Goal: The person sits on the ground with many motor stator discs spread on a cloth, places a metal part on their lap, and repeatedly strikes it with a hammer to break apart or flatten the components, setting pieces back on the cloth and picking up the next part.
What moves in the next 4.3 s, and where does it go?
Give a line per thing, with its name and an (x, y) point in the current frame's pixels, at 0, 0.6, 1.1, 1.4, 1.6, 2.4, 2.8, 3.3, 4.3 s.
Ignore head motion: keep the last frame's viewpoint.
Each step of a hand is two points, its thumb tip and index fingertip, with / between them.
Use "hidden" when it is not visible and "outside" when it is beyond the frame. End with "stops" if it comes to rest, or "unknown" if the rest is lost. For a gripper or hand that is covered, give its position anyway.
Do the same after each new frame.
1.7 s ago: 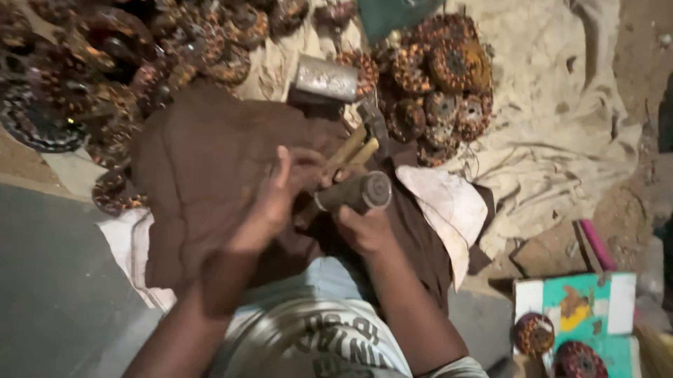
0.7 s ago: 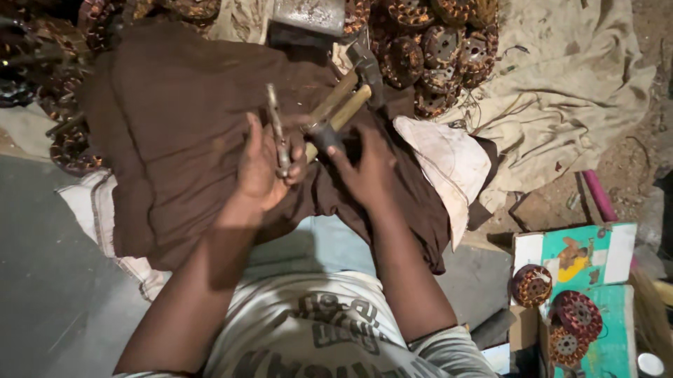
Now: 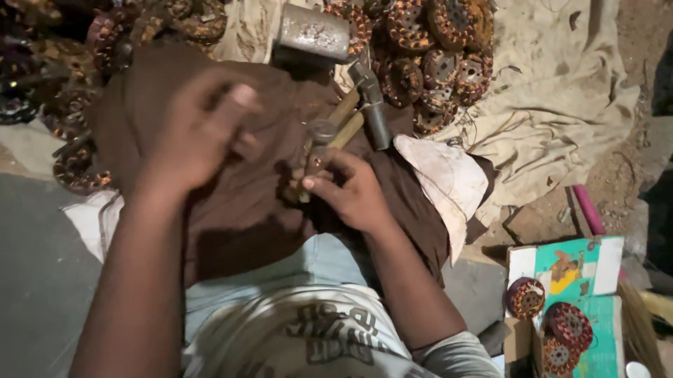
short dark metal pipe: (377, 127) (377, 127) (377, 127) hidden hidden hidden hidden hidden (374, 109)
steel shaft with bearing: (313, 158) (347, 85) (407, 42) (371, 25) (382, 23) (351, 23) (366, 48) (338, 122) hidden
left hand: (245, 94)/(250, 93) (239, 107)/(213, 97) (240, 110)/(213, 99) (242, 112)/(216, 94) (241, 116)/(218, 98) (237, 106)/(213, 97) (242, 102)/(216, 93) (239, 106)/(213, 98) (232, 102)/(207, 92)
right hand: (307, 181)/(309, 163) (358, 81)/(346, 72) (379, 40)/(392, 32) (347, 23)/(360, 4) (355, 22)/(373, 5) (354, 23)/outside (354, 46)/(371, 24) (367, 106)/(359, 96) (371, 129)/(389, 107)

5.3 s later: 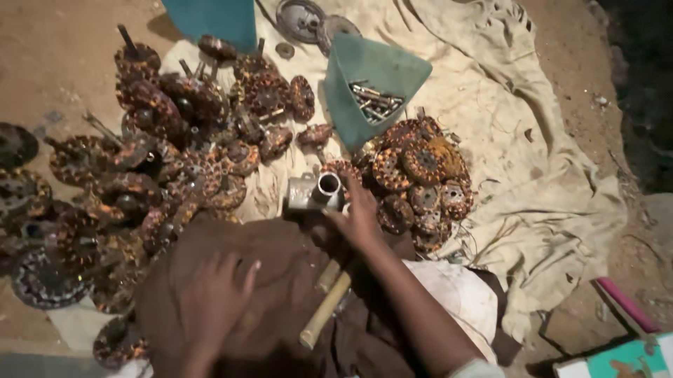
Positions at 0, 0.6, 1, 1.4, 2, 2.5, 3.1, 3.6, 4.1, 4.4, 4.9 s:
long wooden-handled hammer: (331, 301) (331, 301) (331, 301) (331, 301) (331, 301) (331, 301) (331, 301) (331, 301) (341, 292) (354, 291) (408, 298)
copper-wound stator with shaft: (314, 136) (327, 141) (313, 141) (229, 123) (319, 200) (330, 185) (326, 176) (330, 184) (332, 187) (331, 186) (335, 181)
left hand: (255, 268)/(236, 266) (335, 144)/(321, 130) (315, 145)/(311, 139) (213, 124)/(259, 114) (294, 174)/(301, 180) (310, 161)/(310, 167) (299, 164)/(314, 165) (302, 168)/(310, 160) (311, 169)/(309, 167) (322, 154)/(311, 171) (322, 151)/(315, 164)
right hand: (330, 214)/(352, 176) (380, 244)/(388, 230) (372, 249)/(380, 237) (372, 241)/(381, 229) (379, 240)/(396, 222) (373, 244)/(393, 222) (367, 251)/(387, 225) (366, 252)/(397, 227) (348, 258)/(384, 225) (356, 246)/(381, 223) (388, 247)/(389, 233)

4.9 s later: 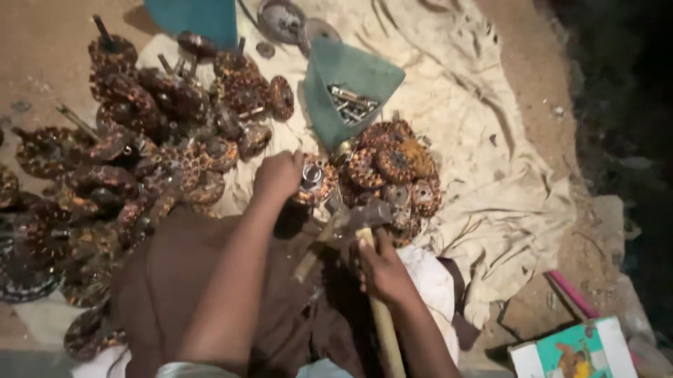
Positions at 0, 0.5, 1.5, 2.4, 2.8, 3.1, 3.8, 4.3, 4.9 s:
long wooden-handled hammer: (376, 289) (419, 188) (500, 184) (409, 197) (509, 244) (386, 240) (390, 250) (424, 201) (486, 196)
right hand: (360, 241)/(361, 229) (413, 155)/(423, 111) (509, 146)/(486, 146) (385, 178)/(394, 135) (613, 168)/(558, 141) (371, 211)/(380, 174) (370, 212)/(372, 185) (405, 198)/(416, 168) (468, 198)/(510, 153)

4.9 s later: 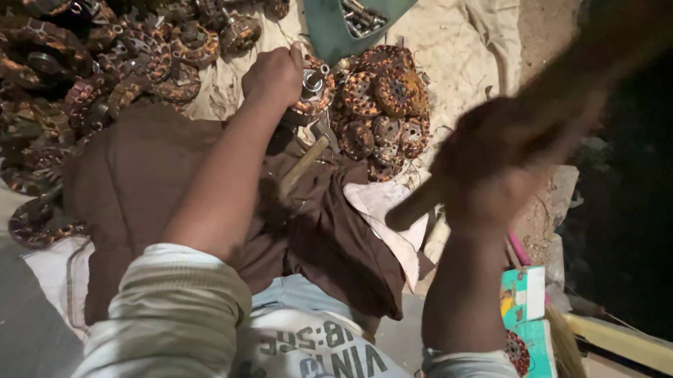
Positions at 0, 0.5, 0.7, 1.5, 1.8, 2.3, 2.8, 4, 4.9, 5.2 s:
long wooden-handled hammer: (531, 116) (422, 184) (493, 119) (353, 144) (414, 156) (372, 193) (390, 127) (542, 127) (359, 167) (350, 202)
copper-wound stator with shaft: (311, 87) (309, 85) (306, 87) (298, 81) (299, 87) (298, 87) (303, 91) (301, 91) stops
left hand: (297, 45)/(288, 67) (292, 49)/(288, 67) (290, 48)/(284, 67) (285, 47)/(277, 67) (284, 49)/(275, 68) (285, 49)/(278, 67) (284, 52)/(277, 70) (282, 57)/(273, 73) (285, 62)/(278, 78) (292, 76)/(271, 88)
right hand: (495, 124)/(545, 84) (411, 176)/(420, 141) (449, 133)/(494, 97) (338, 146)/(350, 105) (401, 168)/(406, 115) (351, 172)/(359, 137) (370, 132)/(403, 86) (536, 141)/(554, 105) (351, 163)/(362, 134) (348, 190)/(347, 171)

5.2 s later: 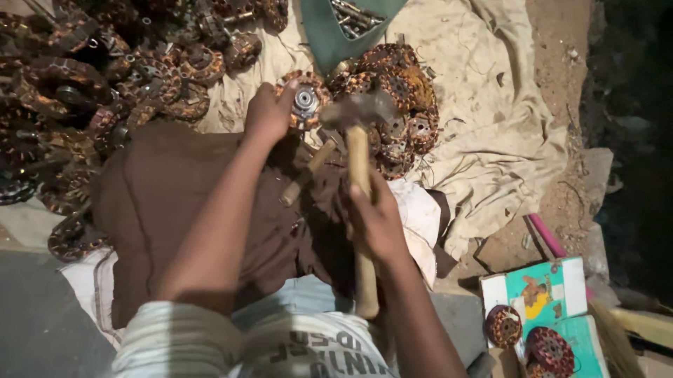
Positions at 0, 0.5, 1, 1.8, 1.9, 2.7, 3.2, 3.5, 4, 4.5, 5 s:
long wooden-handled hammer: (360, 200) (417, 247) (366, 235) (374, 256) (355, 242) (352, 204) (326, 216) stops
copper-wound stator with shaft: (304, 101) (316, 156) (305, 165) (294, 175) (294, 173) (274, 188) (251, 152) (282, 96) (283, 106) (288, 100) (288, 97)
left hand: (296, 83)/(277, 96) (300, 141)/(291, 143) (285, 152)/(280, 157) (274, 160)/(267, 164) (276, 162)/(271, 162) (254, 175)/(267, 173) (219, 140)/(237, 135) (261, 74)/(265, 87) (271, 91)/(263, 107) (273, 81)/(263, 98) (273, 80)/(266, 94)
right hand: (356, 188)/(356, 169) (393, 215)/(392, 221) (351, 233)/(351, 221) (364, 246)/(360, 219) (339, 237)/(344, 215) (349, 175)/(366, 151) (344, 169)/(351, 160) (335, 172)/(337, 169) (328, 177)/(337, 173) stops

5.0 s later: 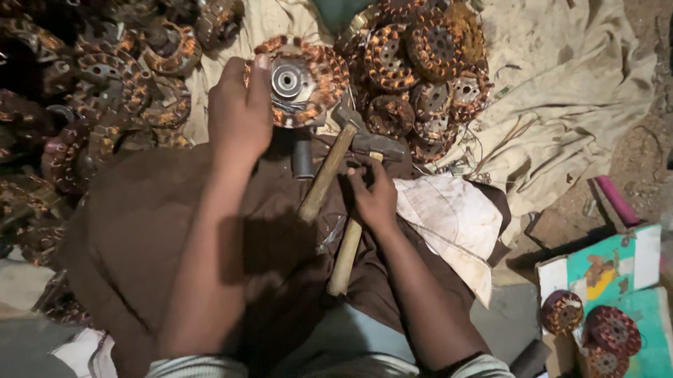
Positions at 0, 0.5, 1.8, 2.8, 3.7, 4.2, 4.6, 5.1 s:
long wooden-handled hammer: (354, 220) (354, 220) (354, 220) (354, 220) (382, 209) (345, 170) (322, 168) (334, 174)
copper-wound stator with shaft: (287, 83) (290, 94) (290, 133) (223, 103) (254, 89) (251, 93) stops
left hand: (263, 63)/(257, 82) (276, 70)/(260, 86) (236, 104)/(294, 76) (191, 76)/(202, 63) (210, 49)/(234, 60) (204, 49)/(232, 54) (206, 55)/(229, 55) (189, 54)/(229, 55)
right hand: (352, 171)/(361, 161) (352, 171)/(360, 159) (316, 153)/(331, 108) (359, 163)/(381, 125) (345, 132)/(354, 107) (305, 124)/(331, 68) (287, 132)/(301, 79) (302, 115)/(316, 72)

